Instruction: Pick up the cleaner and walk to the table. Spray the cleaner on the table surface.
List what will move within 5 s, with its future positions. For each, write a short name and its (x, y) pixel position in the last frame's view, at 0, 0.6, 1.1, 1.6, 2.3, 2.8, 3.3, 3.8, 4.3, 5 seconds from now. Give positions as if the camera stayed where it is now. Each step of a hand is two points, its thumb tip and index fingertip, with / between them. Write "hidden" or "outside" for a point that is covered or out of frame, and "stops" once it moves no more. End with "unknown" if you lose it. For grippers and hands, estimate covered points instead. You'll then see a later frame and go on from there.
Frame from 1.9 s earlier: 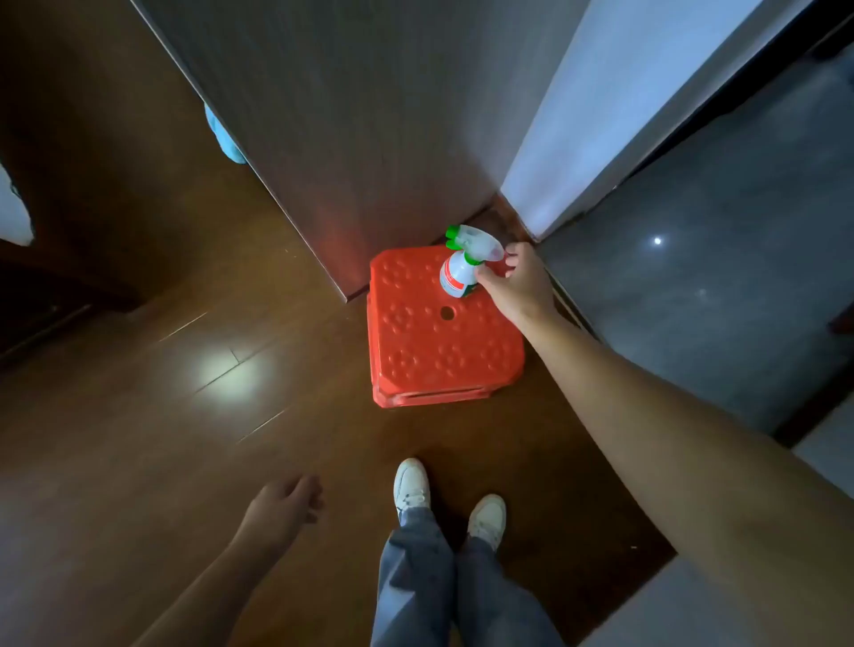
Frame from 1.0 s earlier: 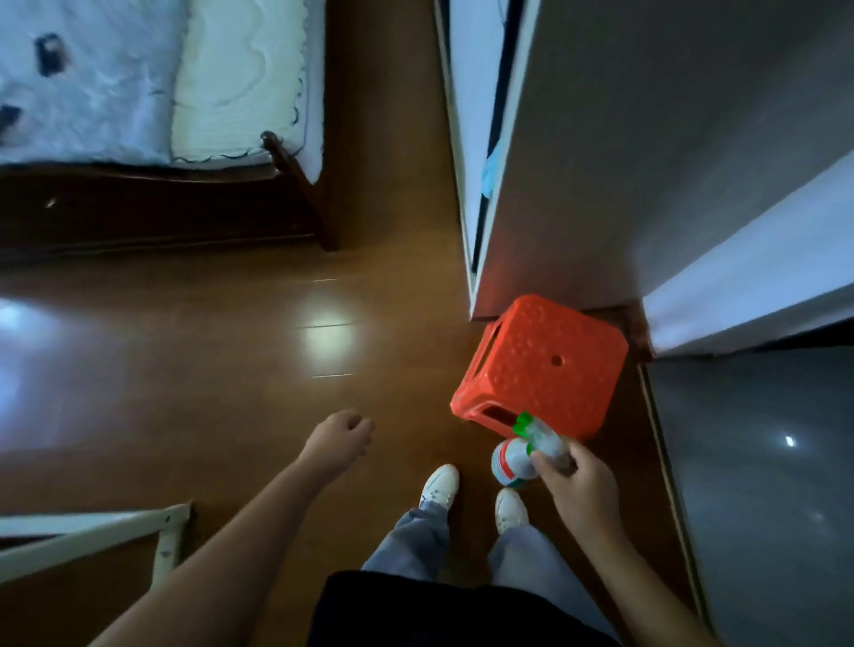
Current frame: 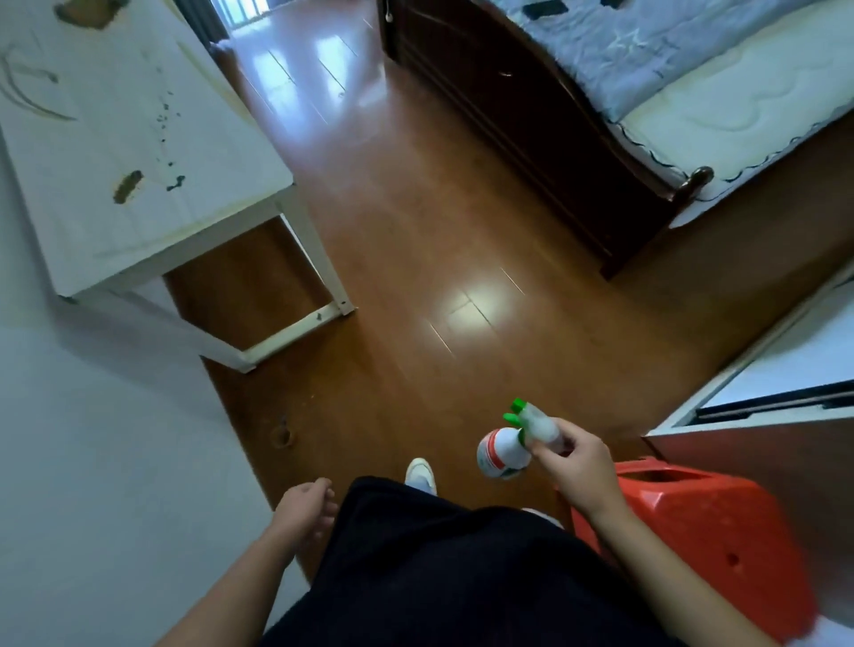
white spray bottle with green nozzle: (511, 446) (516, 288) (445, 152) (458, 70) outside outside outside outside outside outside
left hand: (323, 483)/(333, 502) (345, 315)/(355, 329) (329, 217)/(341, 228) (329, 67)/(338, 79) (286, 51)/(295, 51) outside outside outside (134, 20)/(125, 35) (133, 16)/(121, 35)
right hand: (528, 442)/(526, 428) (519, 260)/(519, 248) (446, 109)/(446, 109) (453, 26)/(455, 22) outside outside outside outside outside outside

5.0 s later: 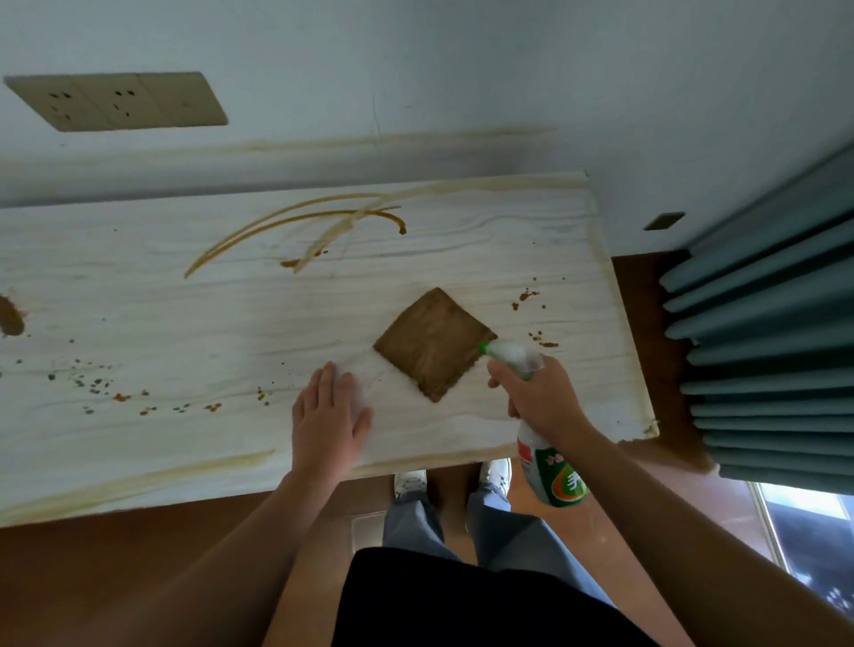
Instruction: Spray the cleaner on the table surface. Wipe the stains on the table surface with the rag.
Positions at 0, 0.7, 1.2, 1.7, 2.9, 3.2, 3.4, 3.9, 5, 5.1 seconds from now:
white spray bottle with green nozzle: (540, 440) (537, 459) (540, 462) (555, 467) (554, 378) (526, 272) (520, 214) (503, 201) stops
left hand: (367, 408)/(345, 375) (364, 412)/(343, 381) (365, 410)/(344, 378) (365, 409)/(344, 377) (374, 404)/(346, 374) (377, 400)/(347, 369) (382, 400)/(344, 369) (389, 397)/(344, 365) (364, 411)/(345, 374) (361, 404)/(341, 365)
right hand: (492, 362)/(497, 384) (485, 370)/(495, 391) (491, 370)/(505, 390) (511, 373)/(531, 389) (509, 317)/(516, 310) (518, 231)/(527, 214) (538, 204)/(545, 186) (526, 201)/(524, 195) (438, 318)/(452, 307) (443, 325)/(453, 313)

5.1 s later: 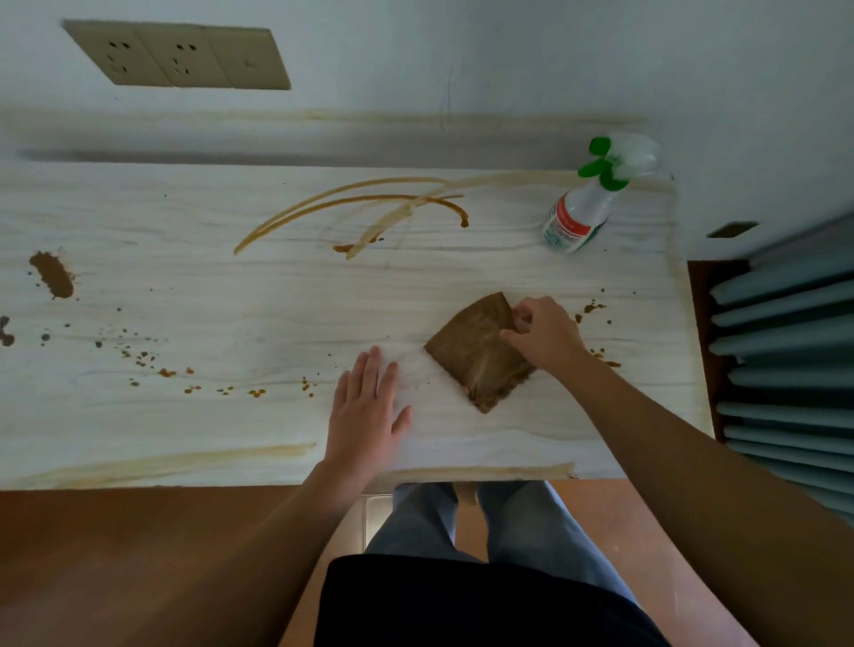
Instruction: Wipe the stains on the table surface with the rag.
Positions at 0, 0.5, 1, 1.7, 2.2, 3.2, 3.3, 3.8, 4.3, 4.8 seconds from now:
brown square rag: (482, 351) (538, 332) (484, 368) (521, 333) (558, 311) (603, 304) (600, 310) (657, 285) (639, 323) (643, 222)
left hand: (408, 407)/(389, 363) (410, 406)/(390, 363) (406, 406)/(388, 362) (407, 401)/(387, 356) (408, 401)/(388, 357) (491, 383)/(470, 347) (495, 383)/(471, 348) (519, 374)/(490, 345) (544, 348)/(513, 316) (553, 336)/(524, 304)
right hand: (500, 332)/(512, 320) (548, 321)/(553, 287) (472, 391)/(467, 373) (479, 377)/(494, 335) (528, 349)/(544, 311) (579, 329)/(587, 293) (574, 340)/(581, 303) (631, 309)/(643, 273) (623, 355)/(623, 321) (626, 249)/(625, 217)

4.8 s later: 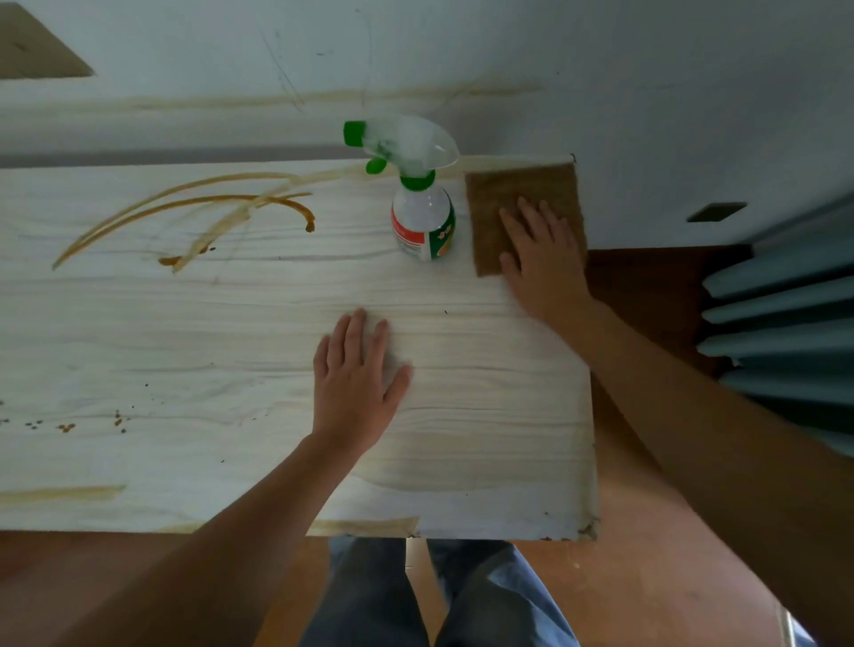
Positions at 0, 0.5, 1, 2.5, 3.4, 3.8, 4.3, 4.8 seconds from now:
brown square rag: (526, 219) (519, 224) (507, 233) (496, 299) (537, 336) (553, 495) (562, 430) (535, 484)
left hand: (403, 364)/(378, 324) (403, 364)/(377, 323) (401, 364)/(376, 323) (379, 407)/(352, 361) (369, 414)/(350, 361) (366, 419)/(352, 365) stops
right hand: (507, 254)/(511, 212) (497, 271)/(504, 229) (485, 258)/(488, 218) (465, 325)/(466, 281) (510, 361)/(527, 319) (518, 522)/(549, 481) (534, 447)/(557, 408) (501, 504)/(521, 459)

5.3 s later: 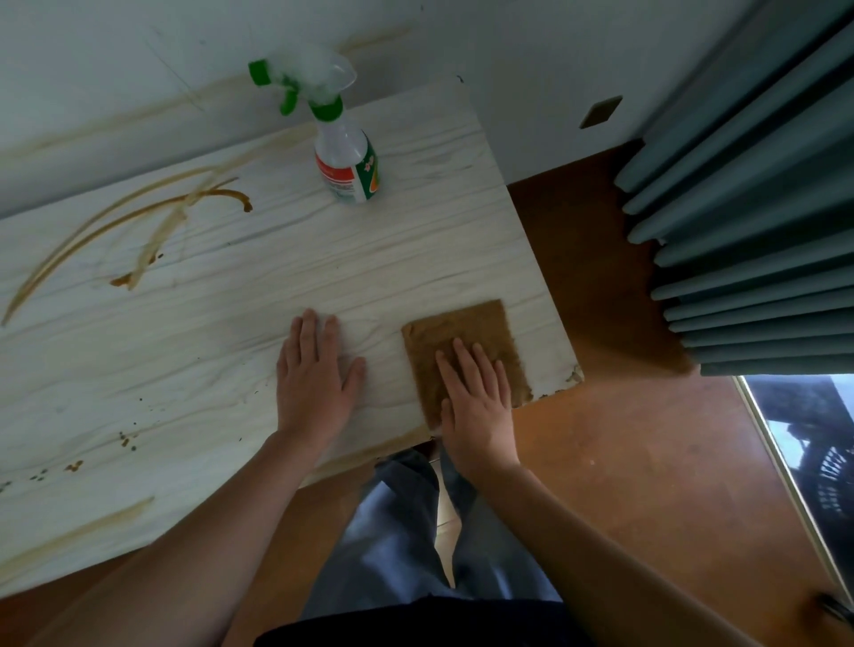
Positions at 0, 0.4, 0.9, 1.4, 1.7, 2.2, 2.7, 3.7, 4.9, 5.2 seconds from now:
brown square rag: (466, 362) (488, 332) (487, 334) (349, 418) (297, 431) (310, 347) (351, 410) (415, 373) (388, 389) (292, 416)
left hand: (357, 356)/(327, 316) (357, 361)/(327, 319) (310, 406)/(274, 374) (218, 418)/(193, 376) (197, 433)/(179, 390) (192, 431)/(177, 390) (195, 431)/(179, 389) (195, 429)/(180, 390) (195, 430)/(178, 392) (103, 456)/(100, 427)
right hand: (451, 396)/(447, 351) (483, 366)/(478, 325) (474, 359)/(466, 321) (334, 449)/(327, 401) (289, 468)/(286, 420) (288, 370)/(291, 326) (337, 445)/(345, 394) (405, 397)/(417, 355) (394, 403)/(395, 365) (296, 429)/(294, 389)

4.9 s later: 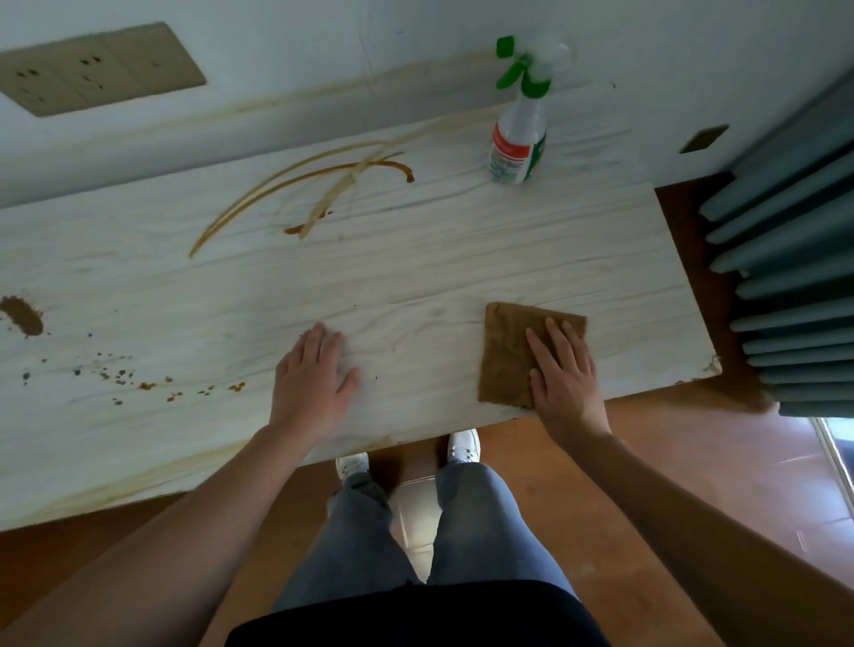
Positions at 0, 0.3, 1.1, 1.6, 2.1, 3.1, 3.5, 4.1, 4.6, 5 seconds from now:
white spray bottle with green nozzle: (520, 128) (520, 128) (520, 128) (520, 128) (520, 128) (520, 128) (520, 128) (525, 127) (553, 205) (553, 216)
brown square rag: (530, 355) (439, 367) (305, 368) (345, 239) (339, 215) (378, 234) stops
left hand: (354, 367)/(337, 333) (277, 377)/(270, 354) (205, 338)/(190, 309) (215, 332)/(189, 305) (291, 298)/(265, 272) (290, 300)/(264, 272) (295, 293)/(273, 274) (348, 306)/(338, 271) stops
right hand: (538, 367)/(537, 334) (445, 379)/(442, 344) (298, 376)/(308, 339) (337, 243)/(344, 211) (330, 225)/(338, 190) (376, 251)/(381, 211) (457, 219)/(472, 198) (484, 144)/(538, 129) (510, 219)/(560, 206) (483, 292)/(504, 277)

